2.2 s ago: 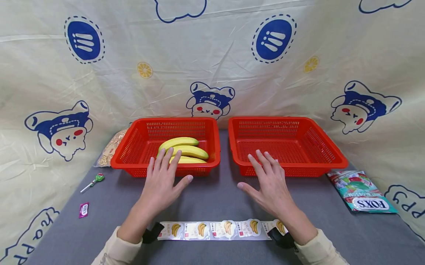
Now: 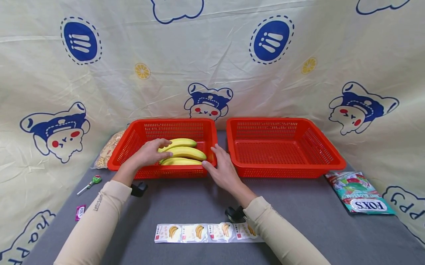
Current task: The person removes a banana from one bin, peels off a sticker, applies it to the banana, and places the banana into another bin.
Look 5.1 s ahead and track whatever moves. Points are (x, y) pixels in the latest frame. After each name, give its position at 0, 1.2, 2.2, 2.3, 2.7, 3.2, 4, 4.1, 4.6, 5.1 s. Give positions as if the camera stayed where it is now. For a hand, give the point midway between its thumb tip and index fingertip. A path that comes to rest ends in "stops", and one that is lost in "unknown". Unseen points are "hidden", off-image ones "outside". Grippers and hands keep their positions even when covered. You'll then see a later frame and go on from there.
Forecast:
yellow banana: (181, 161) (183, 160) (184, 158) (185, 157) (179, 143) (170, 141) (194, 188) (202, 190) (217, 193) (218, 194)
left hand: (180, 149) (183, 161) (185, 159) (185, 158) (178, 145) (164, 148) (191, 190) (198, 190) (218, 193) (218, 193)

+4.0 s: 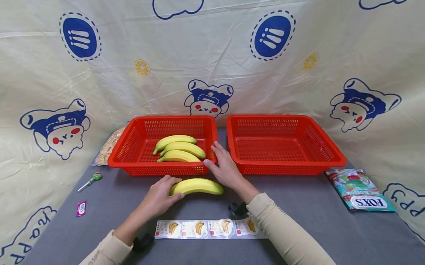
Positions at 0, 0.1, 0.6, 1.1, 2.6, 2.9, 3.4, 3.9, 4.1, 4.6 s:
yellow banana: (195, 185) (202, 187) (217, 190) stops
left hand: (191, 187) (198, 188) (218, 190) (218, 190) (259, 227) stops

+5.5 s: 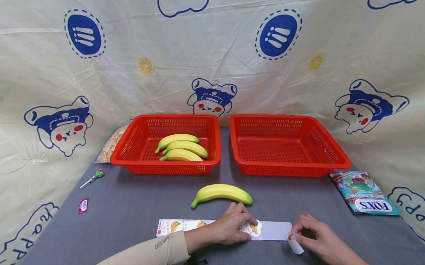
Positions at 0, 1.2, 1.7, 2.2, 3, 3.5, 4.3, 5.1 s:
white banana-print sticker: (295, 244) (246, 194) (234, 193) (230, 196) (227, 189) (225, 189) (222, 187) (225, 189)
left hand: (260, 230) (249, 210) (237, 193) (228, 193) (225, 189) stops
right hand: (296, 232) (254, 192) (243, 193) (245, 195) (239, 186) (237, 188) stops

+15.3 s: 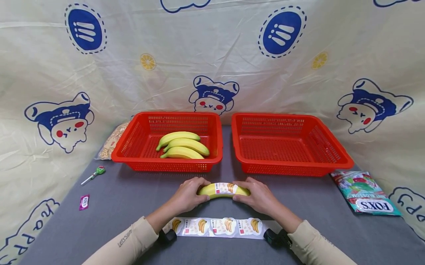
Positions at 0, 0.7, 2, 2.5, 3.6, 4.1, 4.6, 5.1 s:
yellow banana: (222, 190) (223, 190) (232, 187) (259, 148) (271, 146) (267, 157) stops
white banana-print sticker: (226, 188) (226, 189) (233, 186) (257, 147) (275, 145) (271, 156) stops
left hand: (218, 190) (218, 190) (223, 185) (245, 150) (265, 145) (267, 153) (266, 155) (271, 147)
right hand: (240, 189) (277, 172) (295, 165) stops

